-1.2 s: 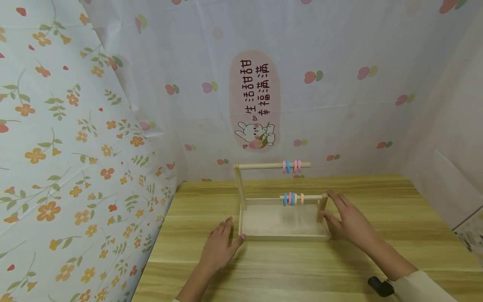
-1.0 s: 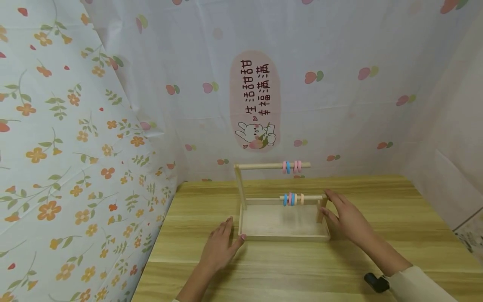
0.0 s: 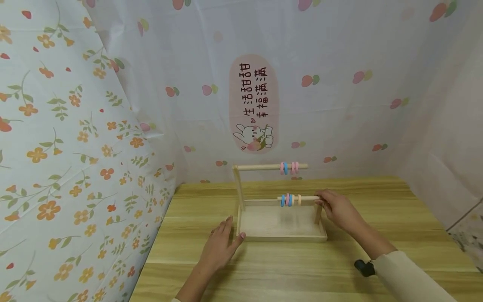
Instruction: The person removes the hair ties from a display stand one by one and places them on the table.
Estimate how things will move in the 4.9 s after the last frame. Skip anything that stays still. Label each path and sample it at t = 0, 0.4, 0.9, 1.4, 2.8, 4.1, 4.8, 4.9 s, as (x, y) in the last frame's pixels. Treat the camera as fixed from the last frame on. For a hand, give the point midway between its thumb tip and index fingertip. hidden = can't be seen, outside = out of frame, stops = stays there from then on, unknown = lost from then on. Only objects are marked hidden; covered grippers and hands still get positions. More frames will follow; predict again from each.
blue hair tie: (283, 200) (283, 200) (283, 200) (283, 200) (276, 198) (256, 224) (259, 257) (260, 261)
left hand: (240, 226) (246, 221) (269, 212) (284, 208) (281, 204) (256, 230) (255, 260) (256, 263)

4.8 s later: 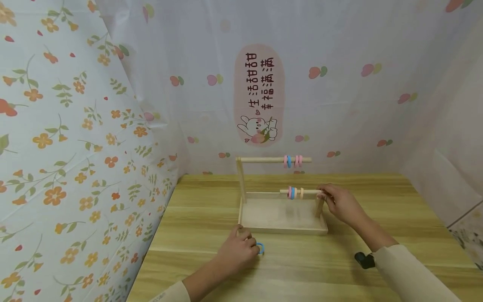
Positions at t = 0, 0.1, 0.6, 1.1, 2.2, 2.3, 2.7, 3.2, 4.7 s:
left hand: (256, 251) (257, 254) (259, 261) (262, 259) (275, 224) (276, 220) (282, 212) (288, 207) (293, 198)

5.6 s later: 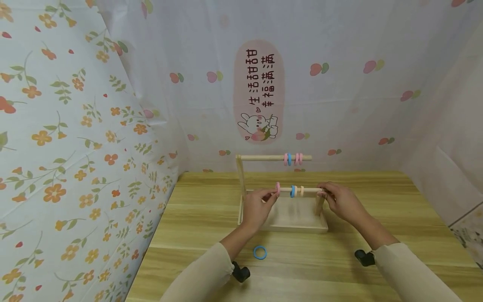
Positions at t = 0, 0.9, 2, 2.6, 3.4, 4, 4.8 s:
pink hair tie: (278, 190) (274, 202) (281, 235) (281, 249) (280, 251) stops
left hand: (282, 194) (276, 210) (279, 242) (280, 253) (285, 246) (279, 199) (296, 191)

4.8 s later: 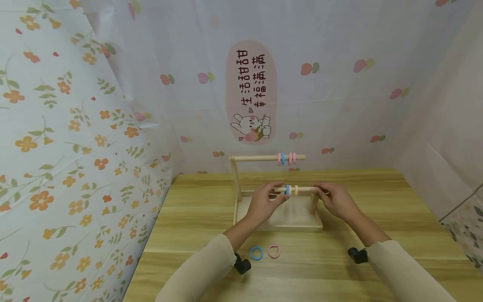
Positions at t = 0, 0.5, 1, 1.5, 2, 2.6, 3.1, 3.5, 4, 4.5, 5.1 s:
blue hair tie: (288, 190) (286, 191) (283, 192) (281, 190) (277, 189) (269, 190) (265, 199) (270, 211) (280, 226) (290, 238) (295, 251)
left hand: (290, 191) (292, 191) (289, 191) (285, 189) (281, 191) (271, 193) (270, 206) (273, 218) (283, 231) (292, 241) (296, 253)

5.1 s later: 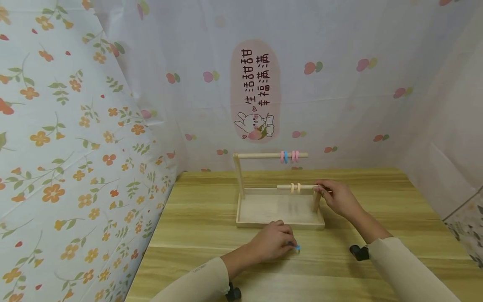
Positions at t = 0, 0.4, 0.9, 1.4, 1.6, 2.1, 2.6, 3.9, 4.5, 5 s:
peach hair tie: (293, 188) (293, 188) (293, 188) (293, 188) (293, 188) (293, 188) (293, 188) (293, 189) (285, 189) (276, 187)
left hand: (298, 250) (299, 254) (298, 256) (299, 257) (300, 255) (299, 233) (290, 206) (298, 193) (290, 193) (281, 191)

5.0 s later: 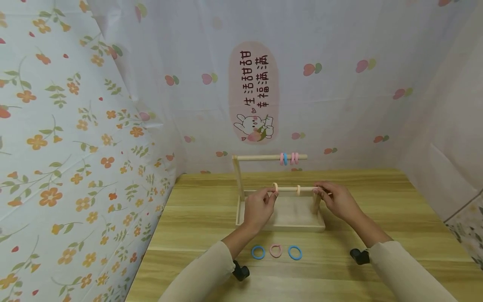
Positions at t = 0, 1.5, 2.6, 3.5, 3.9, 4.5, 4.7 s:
peach hair tie: (275, 189) (269, 198) (288, 216) (309, 244) (314, 249) (317, 253) (317, 254)
left hand: (280, 193) (275, 202) (292, 223) (310, 250) (314, 255) (317, 259) (318, 260)

